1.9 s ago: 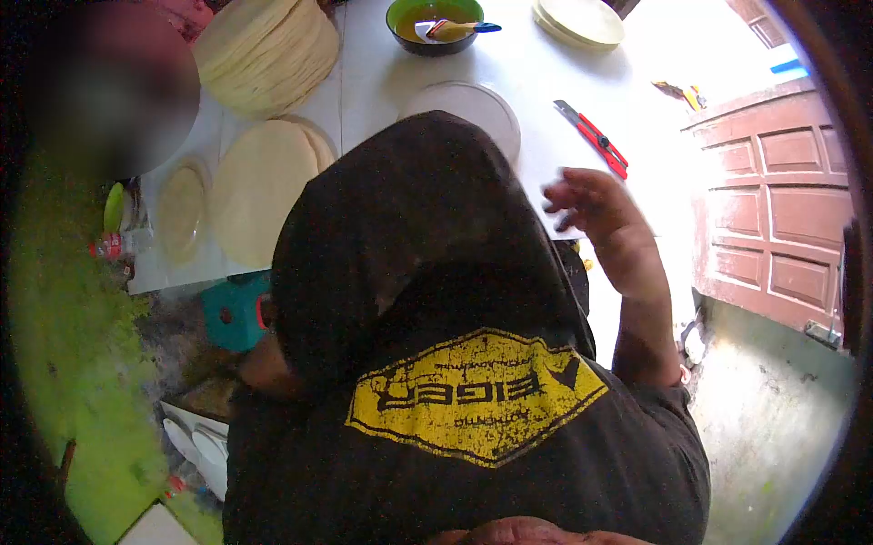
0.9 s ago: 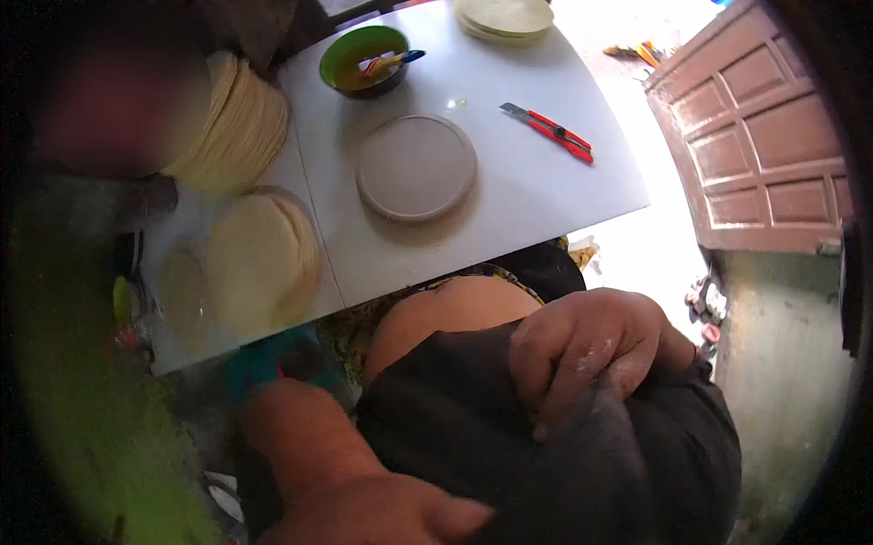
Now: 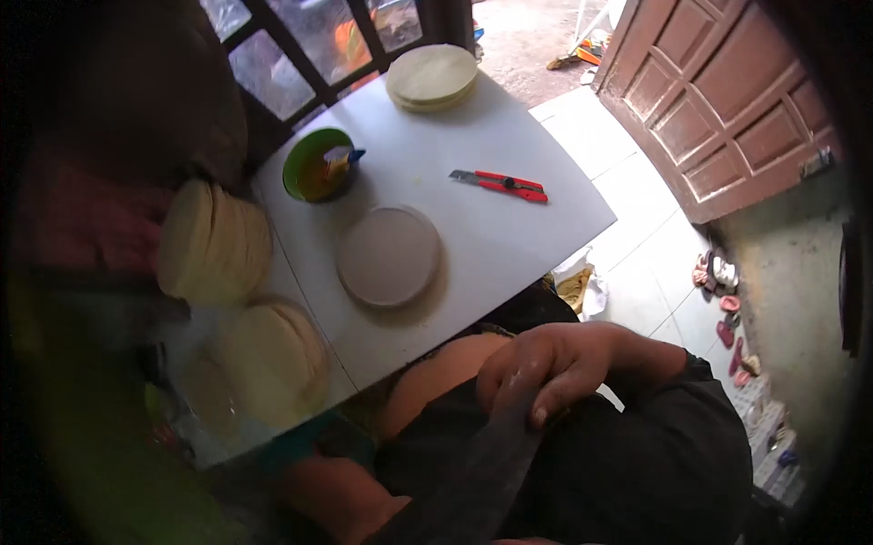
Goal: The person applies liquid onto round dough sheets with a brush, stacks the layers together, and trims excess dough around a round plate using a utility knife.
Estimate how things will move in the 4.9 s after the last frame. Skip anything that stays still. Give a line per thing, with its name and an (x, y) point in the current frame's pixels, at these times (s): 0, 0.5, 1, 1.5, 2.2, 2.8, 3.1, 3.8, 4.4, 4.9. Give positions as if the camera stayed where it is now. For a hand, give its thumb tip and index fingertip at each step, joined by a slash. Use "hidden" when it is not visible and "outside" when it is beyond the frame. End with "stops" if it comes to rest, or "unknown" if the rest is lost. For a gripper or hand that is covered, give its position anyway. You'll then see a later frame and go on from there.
round grey-brown plate: (389, 256) (389, 256) (389, 256) (389, 256) (385, 257) (356, 364) (412, 313) (509, 215) stops
red utility knife: (502, 185) (502, 185) (502, 185) (502, 185) (502, 185) (502, 185) (502, 185) (527, 160) (527, 158) (509, 206)
left hand: (427, 540)/(459, 544) outside outside/(440, 501) (379, 444)/(369, 424) (365, 318)/(324, 296) (285, 392)/(301, 333) (346, 345)/(364, 307) (484, 241)/(450, 220) (443, 296)/(420, 252) (393, 314)/(371, 286)
right hand: (538, 421)/(493, 419) (561, 404)/(516, 432) (521, 391)/(501, 386) (489, 323)/(481, 315) (409, 231)/(429, 218) (426, 370)/(399, 355) (466, 306)/(450, 271) (542, 176)/(543, 164) (543, 179)/(547, 171) (429, 225)/(428, 196)

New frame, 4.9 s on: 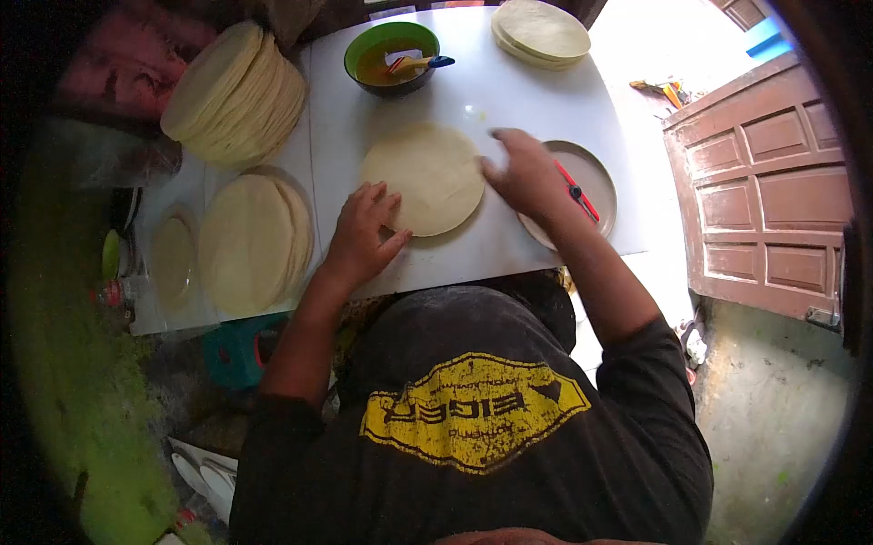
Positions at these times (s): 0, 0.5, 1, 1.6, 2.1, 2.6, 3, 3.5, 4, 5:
trimmed round stack of dough layers: (423, 178) (423, 177) (494, 100) (535, 26) (535, 29) (535, 30) (543, 26) stops
round dough sheet: (247, 244) (247, 244) (247, 244) (247, 244) (247, 244) (247, 244) (247, 244) (247, 244) (242, 252) (163, 182)
left hand: (405, 235)/(395, 197) (390, 227)/(383, 195) (449, 147)/(459, 138) (515, 15)/(505, 21) (513, 23)/(496, 26) (503, 28)/(492, 31) (566, 37)/(529, 3) (278, 307)/(263, 275) (271, 301)/(261, 282) (124, 252)/(118, 239)
right hand: (487, 162)/(497, 135) (436, 141)/(448, 132) (530, 57)/(538, 44) (561, 14)/(566, 31) (563, 19)/(571, 31) (567, 23)/(576, 32) (595, 32)/(606, 28) (308, 250)/(284, 239) (293, 249)/(284, 241) (160, 148)/(157, 139)

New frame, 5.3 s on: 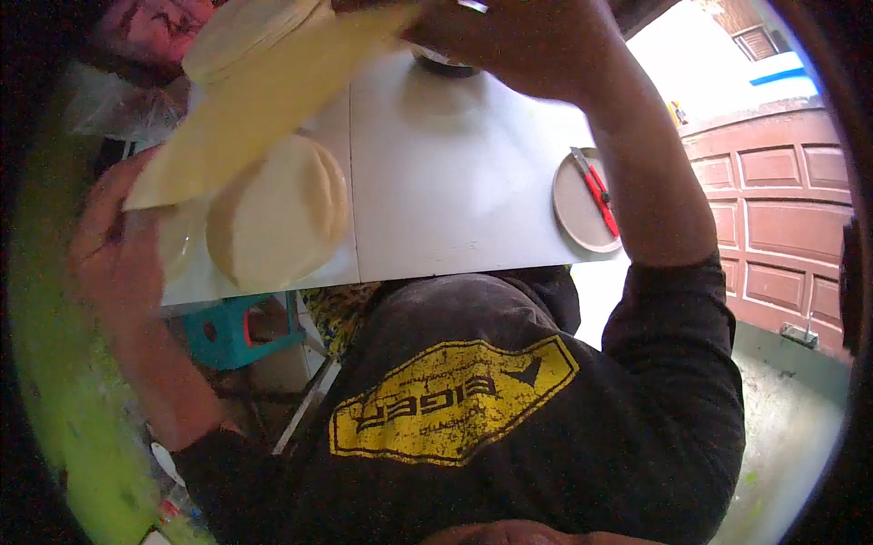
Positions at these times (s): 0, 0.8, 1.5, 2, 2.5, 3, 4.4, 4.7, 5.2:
blue-tipped pastry brush: (481, 51) (481, 51) (448, 13) (450, 24) (450, 27) (466, 21) (482, 139) (347, 199) (306, 202)
round dough sheet: (266, 102) (455, 169) stops
left hand: (152, 179)/(152, 152) (409, 144)/(395, 131) (398, 39)/(403, 46) (383, 34)/(408, 45) (387, 35)/(409, 47) (391, 42)/(398, 49) (312, 275)/(297, 235) (304, 274)/(295, 243) (277, 258)/(276, 251)
right hand: (389, 28)/outside (499, 115)/(505, 104) (433, 6)/(444, 18) (446, 8)/(443, 21) (448, 11)/(445, 24) (469, 5)/(465, 17) (463, 145)/(466, 136) (346, 223)/(325, 218) (300, 232)/(306, 213)

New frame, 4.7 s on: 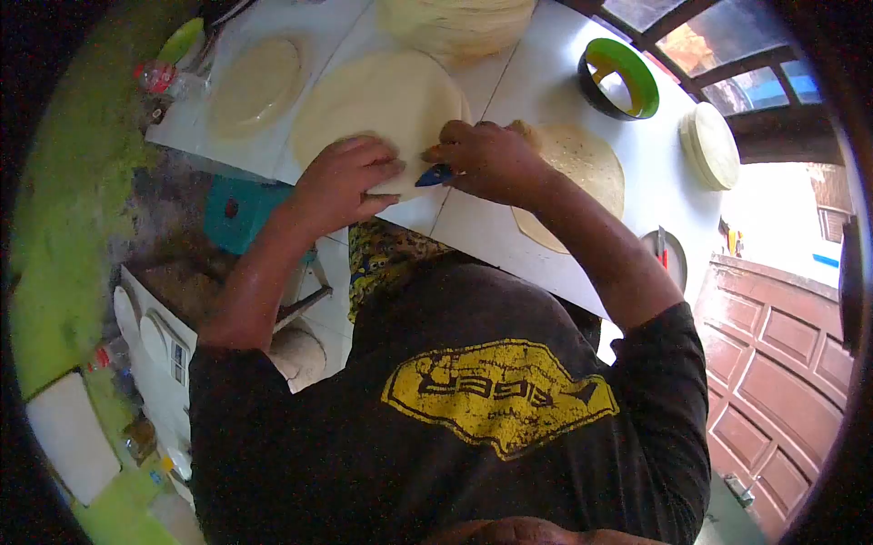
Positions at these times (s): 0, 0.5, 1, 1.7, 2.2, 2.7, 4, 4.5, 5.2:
blue-tipped pastry brush: (471, 155) (434, 135) (410, 144) (412, 100) outside hidden (602, 249) (538, 185) (527, 152)
round dough sheet: (377, 120) (371, 116) (376, 104) (370, 90) (354, 29) (493, 8) (568, 180) stops
left hand: (390, 199)/(399, 165) (376, 168)/(375, 162) (377, 157)/(375, 150) (339, 144)/(334, 135) (274, 28)/(282, 28) outside (516, 222)/(530, 209) (502, 235)/(516, 218) (379, 194)/(383, 162)
right hand: (461, 176)/(442, 160) (416, 158)/(426, 144) (405, 164)/(418, 152) (404, 119)/(414, 107) (373, 1)/outside outside (595, 249)/(595, 246) (541, 188)/(549, 182) (509, 153)/(514, 138)

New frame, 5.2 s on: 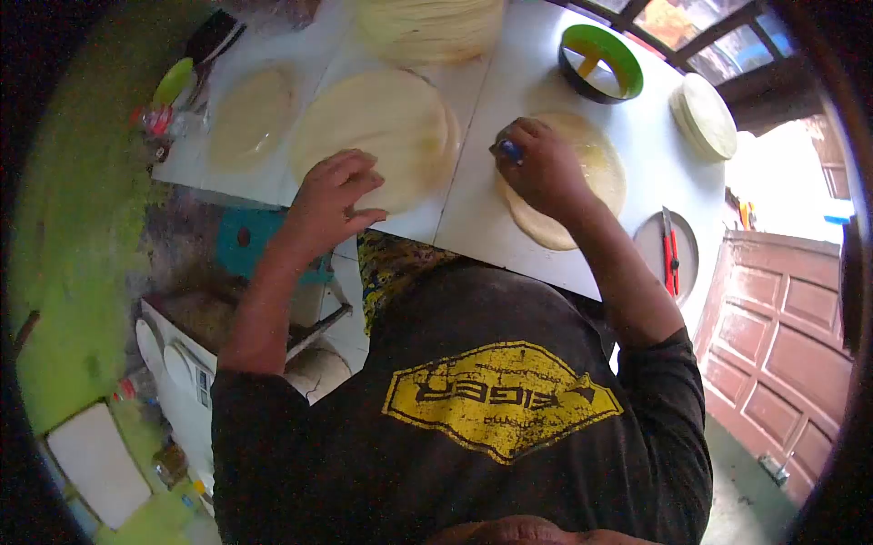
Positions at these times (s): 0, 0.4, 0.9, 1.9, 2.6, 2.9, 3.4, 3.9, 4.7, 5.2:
blue-tipped pastry brush: (516, 150) (426, 175) (400, 140) (682, 107) (619, 244) (622, 193) (607, 175) (557, 179) (407, 152) (398, 119)
round dough sheet: (371, 140) (371, 140) (363, 112) (609, 85) (567, 174) (564, 179) stops
round dough sheet: hidden hidden (371, 141) (371, 141) (371, 141) (371, 141) (371, 141) (371, 141) (360, 134) (349, 114)
left hand: (377, 209)/(376, 178) (368, 208)/(367, 184) (342, 167)/(341, 149) (564, 89)/(551, 76) (519, 214)/(535, 198) (513, 226)/(525, 211) (495, 236)/(508, 212) (388, 216)/(383, 184) (363, 177)/(363, 167) (339, 172)/(338, 160)
right hand: (496, 153)/(499, 138) (419, 193)/(415, 181) (399, 151)/(396, 139) (663, 116)/(664, 103) (608, 242)/(610, 238) (617, 207)/(616, 185) (592, 172)/(595, 177) (551, 184)/(554, 175) (405, 169)/(411, 151) (390, 146)/(403, 129)

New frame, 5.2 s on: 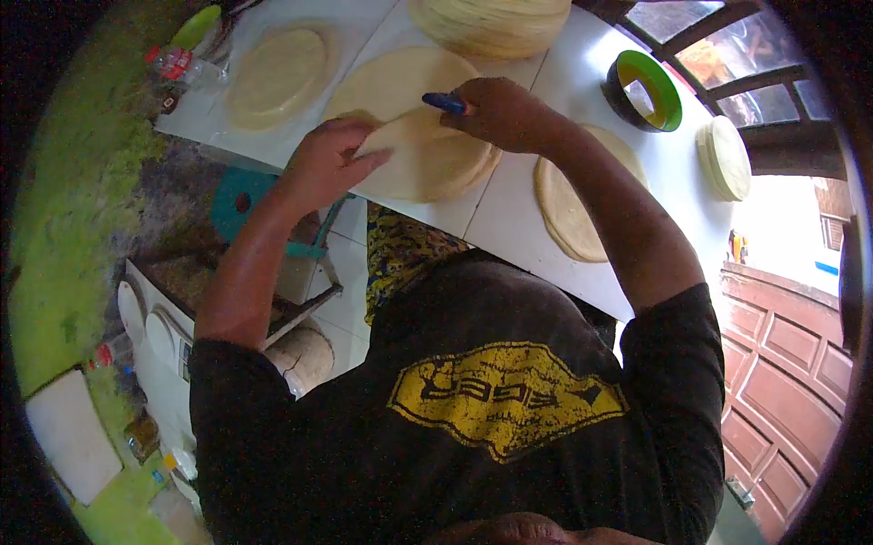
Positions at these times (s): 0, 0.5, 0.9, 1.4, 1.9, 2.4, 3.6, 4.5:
blue-tipped pastry brush: (457, 105) (625, 134) (733, 183) (628, 264) (624, 271) (631, 176) (581, 162) (466, 183)
round dough sheet: (398, 89) (539, 103) (645, 138) (599, 192) stops

